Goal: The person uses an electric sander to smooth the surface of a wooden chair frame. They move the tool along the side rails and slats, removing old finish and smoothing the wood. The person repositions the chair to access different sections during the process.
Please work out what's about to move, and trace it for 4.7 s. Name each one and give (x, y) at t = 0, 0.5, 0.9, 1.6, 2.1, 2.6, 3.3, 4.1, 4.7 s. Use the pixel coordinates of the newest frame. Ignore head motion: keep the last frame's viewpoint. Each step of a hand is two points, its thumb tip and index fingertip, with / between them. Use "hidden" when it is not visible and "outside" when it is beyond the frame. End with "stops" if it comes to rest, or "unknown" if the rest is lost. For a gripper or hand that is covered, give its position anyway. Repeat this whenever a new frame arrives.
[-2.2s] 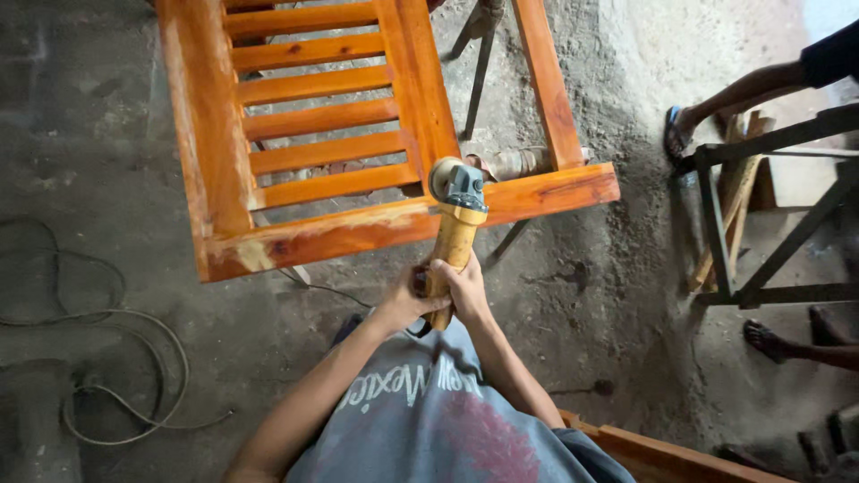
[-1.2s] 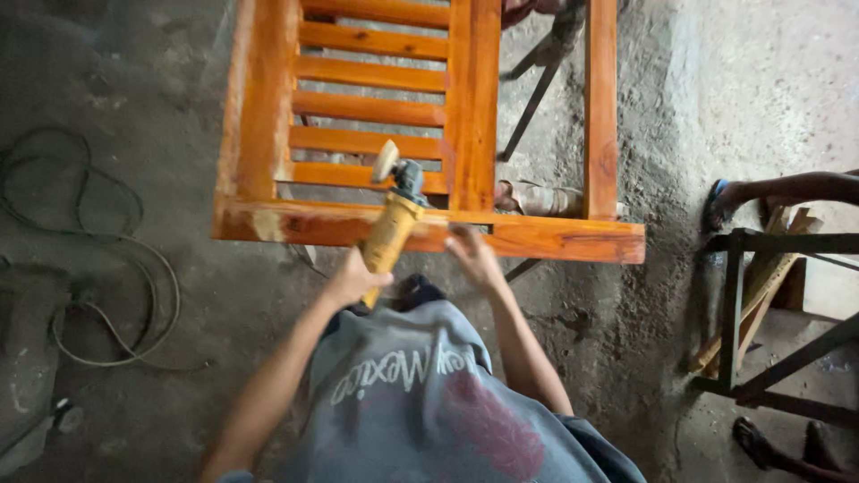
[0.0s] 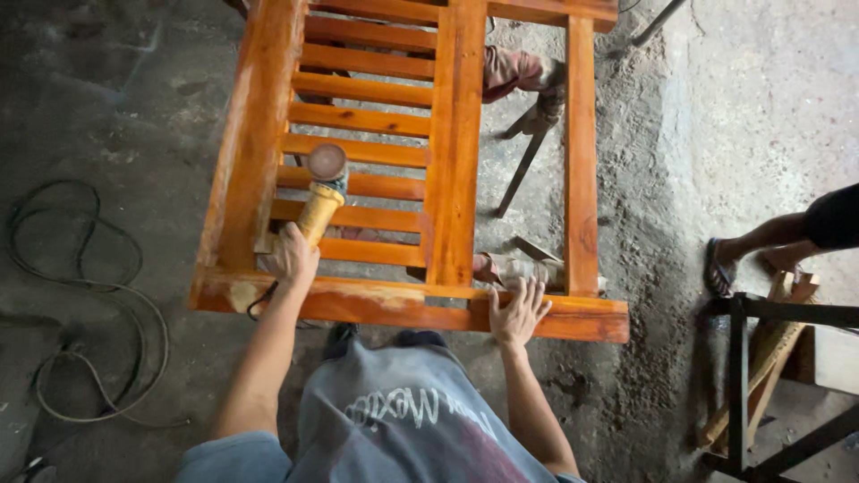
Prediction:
yellow electric angle sander: (319, 208) (319, 217) (316, 210) (297, 183) (298, 183) (308, 181) (299, 178) (306, 178) (310, 175)
left hand: (312, 242)/(294, 228) (318, 253)/(290, 231) (317, 243)/(292, 225) (298, 209)/(275, 197) (306, 207)/(279, 201) (312, 205)/(285, 196) (304, 204)/(277, 197) (310, 205)/(284, 198) (316, 200)/(289, 192)
right hand: (491, 287)/(524, 273) (487, 283)/(515, 273) (490, 272)/(515, 269) (487, 267)/(511, 265) (498, 273)/(514, 269) (495, 265)/(516, 261) (482, 256)/(500, 252) (487, 258)/(505, 254) (498, 256)/(519, 253)

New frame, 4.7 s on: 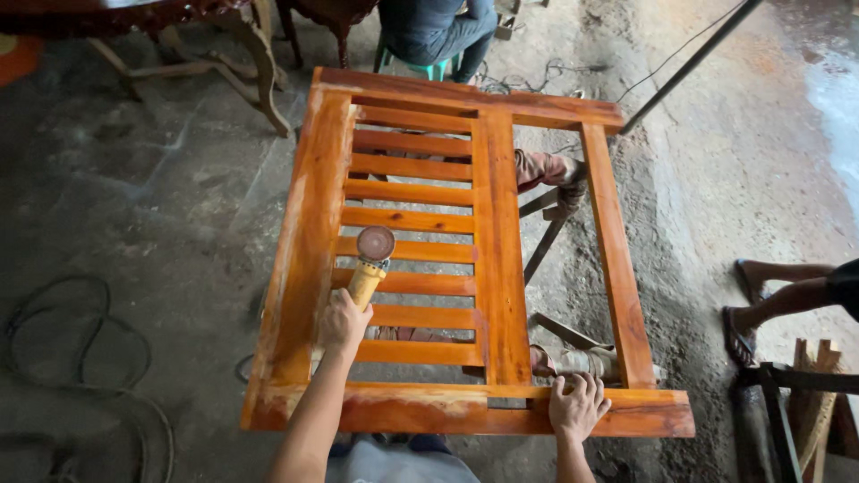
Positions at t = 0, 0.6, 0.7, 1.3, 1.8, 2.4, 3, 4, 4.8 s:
right hand: (558, 368)/(578, 365) (549, 375)/(568, 373) (550, 375)/(567, 372) (561, 371)/(578, 367) (564, 377)/(581, 375) (565, 381)/(583, 379) (564, 385)/(576, 385) (557, 380)/(574, 379) (562, 387)/(580, 387)

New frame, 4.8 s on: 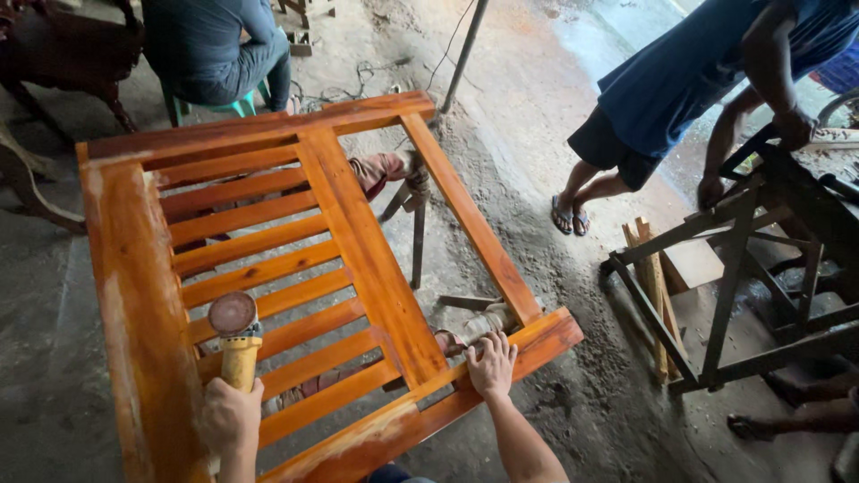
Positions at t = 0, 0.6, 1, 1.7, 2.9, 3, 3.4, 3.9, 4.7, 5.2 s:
yellow electric angle sander: (239, 356) (236, 358) (235, 369) (242, 391) (409, 394) (414, 395) (447, 382) (456, 386) (406, 394) (388, 393)
left hand: (260, 377)/(225, 391) (254, 380)/(221, 392) (254, 390)/(221, 400) (260, 412)/(226, 424) (438, 421)/(396, 420) (442, 422)/(394, 420) (471, 442)/(457, 434) (483, 462)/(465, 448) (416, 410)/(408, 402) (392, 407)/(381, 396)
right hand: (468, 344)/(481, 335) (463, 349)/(476, 340) (460, 357)/(471, 347) (468, 363)/(477, 353) (425, 406)/(403, 424) (426, 407)/(404, 423) (452, 391)/(429, 398) (455, 408)/(447, 403) (419, 442)/(415, 408) (397, 446)/(404, 404)

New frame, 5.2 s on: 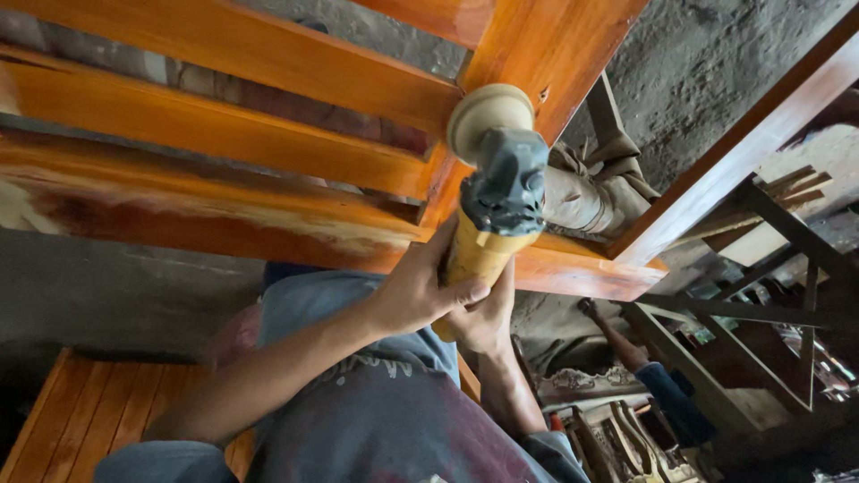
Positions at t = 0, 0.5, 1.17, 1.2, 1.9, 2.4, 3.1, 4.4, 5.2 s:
left hand: (487, 290)/(478, 208) (478, 279)/(472, 211) (473, 281)/(469, 213) (472, 281)/(468, 213) (475, 278)/(473, 213) (474, 282)/(477, 219) (477, 278)/(478, 213) (478, 278)/(476, 210) (490, 290)/(488, 213)

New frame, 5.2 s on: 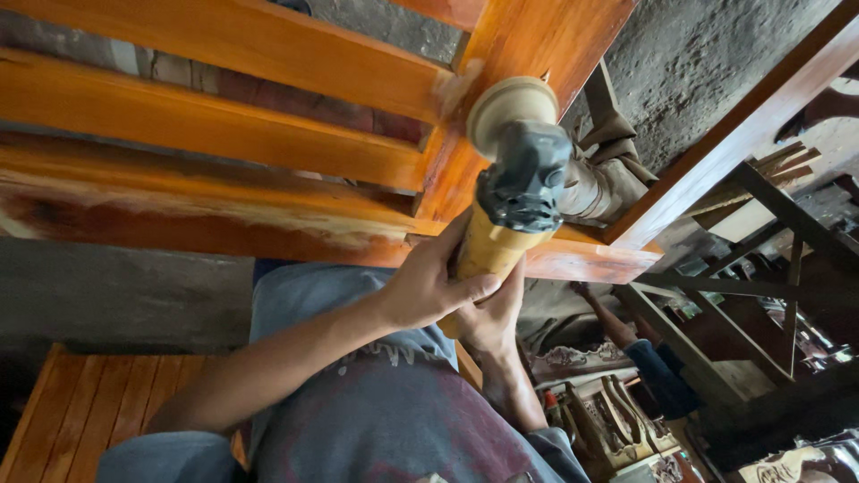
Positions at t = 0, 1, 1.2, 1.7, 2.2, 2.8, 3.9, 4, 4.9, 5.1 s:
yellow electric angle sander: (507, 221) (488, 216) (479, 208) (485, 211) (514, 223) (485, 217) (490, 224) (483, 223) (490, 232) (495, 234)
left hand: (498, 284)/(492, 206) (483, 278)/(475, 210) (479, 273)/(474, 206) (481, 272)/(473, 207) (501, 289)/(491, 208) (485, 279)/(476, 210) (484, 284)/(477, 215) (481, 283)/(473, 218) (487, 288)/(483, 223) (489, 288)/(482, 217)
right hand: (444, 284)/(491, 230) (433, 284)/(477, 232) (430, 280)/(471, 227) (431, 281)/(471, 229) (453, 287)/(498, 232) (436, 287)/(476, 234) (434, 291)/(476, 240) (433, 291)/(476, 239) (444, 283)/(481, 233) (444, 283)/(489, 226)

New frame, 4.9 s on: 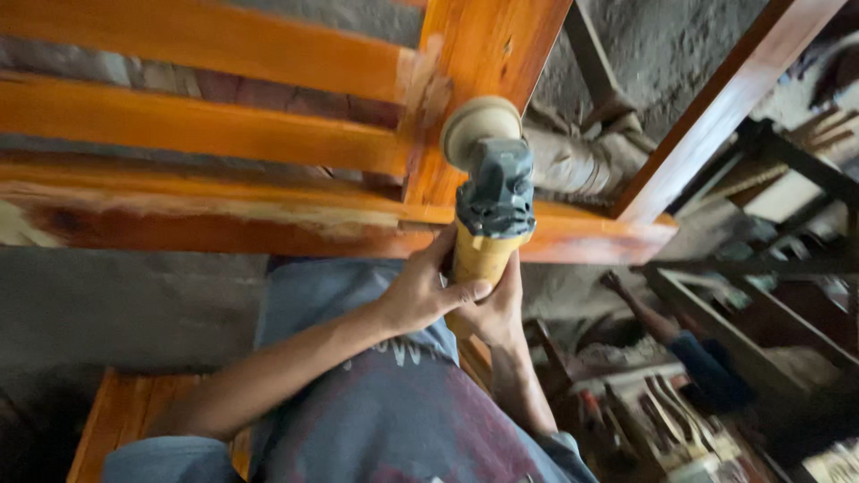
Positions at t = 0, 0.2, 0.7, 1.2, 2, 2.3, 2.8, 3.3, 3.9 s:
yellow electric angle sander: (490, 228) (494, 229) (494, 219) (493, 217) (489, 213) (498, 220) (496, 215) (499, 209) (516, 224)
left hand: (487, 286)/(483, 219) (491, 286)/(481, 213) (490, 279)/(484, 212) (486, 276)/(483, 215) (486, 273)/(478, 205) (491, 279)/(484, 205) (488, 275)/(483, 203) (487, 271)/(479, 196) (499, 282)/(492, 203)
right hand: (447, 283)/(484, 229) (445, 283)/(490, 221) (442, 275)/(484, 224) (436, 271)/(482, 220) (436, 271)/(479, 223) (440, 272)/(488, 221) (439, 273)/(485, 225) (441, 268)/(488, 217) (450, 271)/(502, 222)

